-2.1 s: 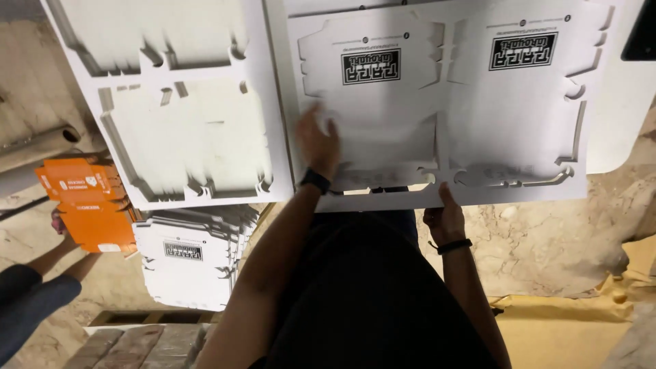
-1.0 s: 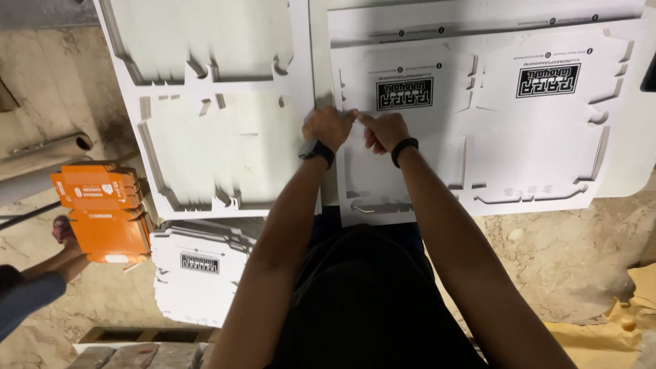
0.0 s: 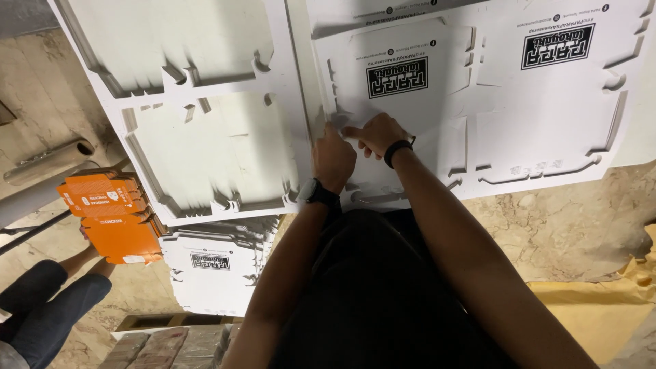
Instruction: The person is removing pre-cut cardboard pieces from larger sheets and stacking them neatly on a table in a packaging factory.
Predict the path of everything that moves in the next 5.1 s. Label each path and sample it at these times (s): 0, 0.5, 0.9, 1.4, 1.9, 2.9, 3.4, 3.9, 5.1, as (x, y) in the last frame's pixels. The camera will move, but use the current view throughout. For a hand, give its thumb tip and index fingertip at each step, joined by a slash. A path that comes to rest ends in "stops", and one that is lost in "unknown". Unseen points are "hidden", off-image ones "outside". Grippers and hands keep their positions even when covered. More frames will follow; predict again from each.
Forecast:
left hand: (341, 144)/(333, 135) (329, 123)/(324, 128) (335, 132)/(332, 126) (339, 128)/(330, 125) (350, 135)/(348, 133) (338, 127)/(331, 130) (339, 105)/(333, 119) (341, 116)/(340, 126) (341, 145)/(325, 132)
right hand: (340, 131)/(359, 147) (342, 128)/(360, 144) (346, 127)/(359, 145) (345, 131)/(361, 148) (351, 128)/(360, 146) (338, 127)/(357, 147) (339, 127)/(360, 148) (348, 125)/(358, 146) (360, 152)/(362, 156)

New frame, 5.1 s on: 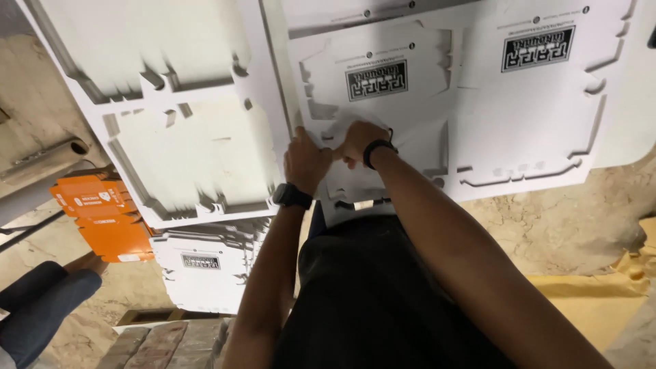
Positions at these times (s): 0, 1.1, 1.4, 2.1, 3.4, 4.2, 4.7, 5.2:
printed white die-cut cardboard sheets: (453, 111) (456, 108) (455, 107) (473, 121) (488, 119) (447, 112) (455, 110) (455, 110)
left hand: (323, 152)/(307, 139) (389, 140)/(372, 100) (446, 119)/(430, 71) (450, 107)/(419, 66) (460, 106)/(426, 66) (437, 117)/(414, 67) (445, 113)/(417, 61) (448, 115)/(419, 65)
right hand: (341, 159)/(343, 163) (455, 31)/outside (447, 46)/(464, 9) (469, 110)/(491, 115) (476, 108)/(508, 119) (463, 199)/(459, 195) (577, 167)/(599, 169) (571, 101)/(602, 98)

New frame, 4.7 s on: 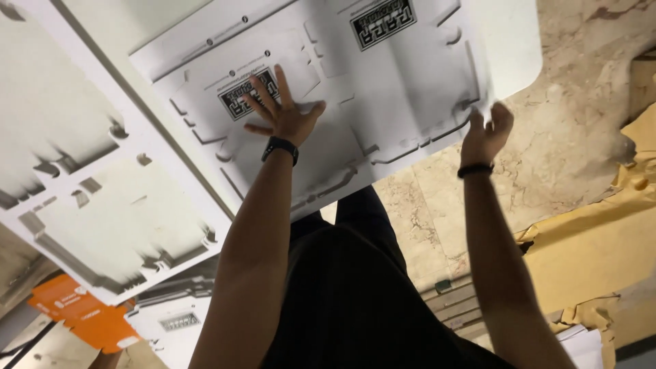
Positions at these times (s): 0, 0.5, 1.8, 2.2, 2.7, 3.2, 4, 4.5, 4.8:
printed white die-cut cardboard sheets: (336, 100) (336, 100) (337, 108) (339, 109) (326, 118) (311, 128) (315, 141) (304, 156) (328, 121)
left hand: (325, 104)/(273, 68) (325, 105)/(277, 71) (330, 116)/(289, 77) (330, 115)/(278, 76) (331, 117)/(276, 73) (333, 119)/(278, 76) (321, 126)/(277, 76) (308, 120)/(286, 84) (259, 185)/(244, 172)
right hand: (474, 110)/(495, 104) (440, 51)/(470, 37) (443, 87)/(462, 76) (465, 96)/(468, 79) (458, 126)/(505, 137) (421, 162)/(435, 178) (406, 221)/(402, 207) (459, 183)/(483, 196) (479, 97)/(488, 85)

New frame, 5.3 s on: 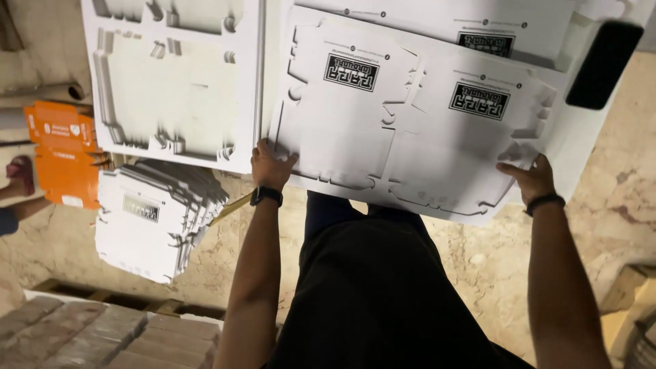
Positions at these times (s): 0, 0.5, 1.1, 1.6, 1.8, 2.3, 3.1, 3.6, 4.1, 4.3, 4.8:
printed white die-cut cardboard sheets: (400, 118) (395, 120) (398, 124) (403, 112) (411, 107) (443, 96) (402, 108) (406, 109) stops
bunch of white box blanks with black logo: hidden hidden (324, 102) (333, 108) (335, 113) (298, 102) outside (25, 357) (140, 233) stops
stack of empty white cardboard frames: (164, 33) (164, 33) (164, 33) (164, 33) (164, 33) (164, 33) (164, 33) (164, 33) (164, 33) (164, 33) (178, 27)
left hand: (295, 155)/(264, 140) (280, 162)/(264, 156) (352, 172)/(324, 154) (318, 167)/(311, 171) (310, 157)/(313, 162) (256, 148)/(260, 179) outside outside (94, 279)/(79, 287) (96, 224)/(87, 221) (137, 127)/(134, 131)
right hand: (499, 164)/(520, 150) (453, 166)/(471, 147) (329, 197)/(331, 174) (348, 184)/(351, 173) (361, 183)/(363, 174) (424, 179)/(430, 169) (310, 194)/(307, 167) (333, 193)/(339, 175) (317, 212)/(323, 202) (305, 199)/(314, 189) (300, 131)/(301, 120)

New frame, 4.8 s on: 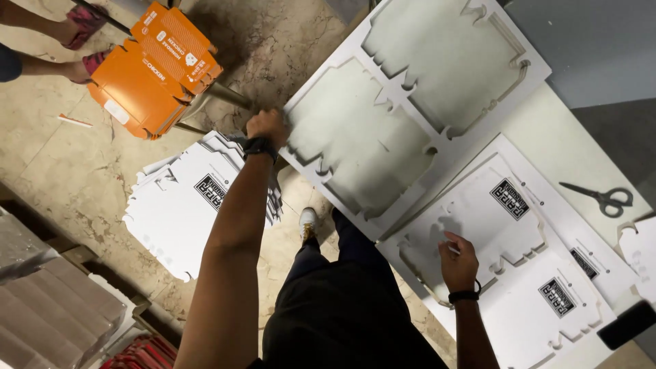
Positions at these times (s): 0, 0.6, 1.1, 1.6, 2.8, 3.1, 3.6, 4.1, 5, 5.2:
left hand: (289, 128)/(279, 126) (293, 136)/(282, 135) (282, 139)/(274, 128) (282, 136)/(270, 121) (279, 142)/(271, 131) (280, 141)/(273, 129) (282, 140)/(273, 132) (281, 145)/(273, 139) (286, 138)/(276, 133) (285, 138)/(276, 133)
right hand: (443, 244)/(446, 235) (446, 204)/(449, 196) (437, 156)/(453, 137) (416, 176)/(420, 168) (366, 212)/(369, 218) (367, 213)/(369, 217) (412, 140)/(412, 128) (406, 112)/(407, 94) stops

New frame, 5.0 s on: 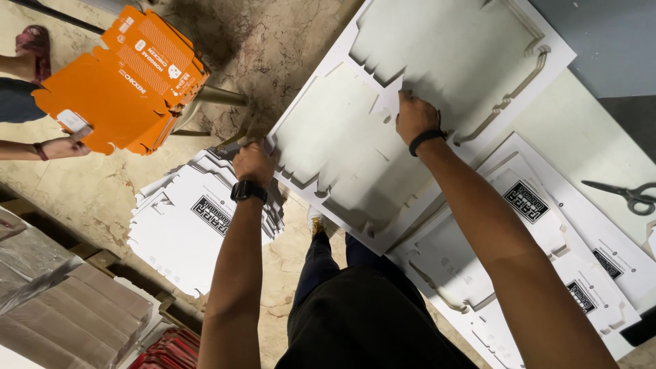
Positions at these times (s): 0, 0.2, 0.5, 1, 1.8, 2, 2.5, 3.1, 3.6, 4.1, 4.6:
left hand: (278, 156)/(267, 151) (277, 156)/(267, 150) (277, 153)/(269, 148) (326, 85)/(335, 65) (349, 66)/(348, 67) (349, 69)/(349, 68) (338, 86)/(357, 52) (295, 190)/(287, 166) (287, 210)/(279, 191) (286, 211)/(278, 194) (290, 218)/(285, 201)
right hand: (403, 113)/(406, 94) (403, 114)/(406, 95) (404, 116)/(405, 94) (405, 117)/(404, 96) (407, 113)/(406, 97) (407, 114)/(406, 95) (413, 130)/(430, 101) (520, 90)/(558, 79) (521, 85)/(566, 73) (495, 114)/(509, 96) (492, 114)/(519, 91)

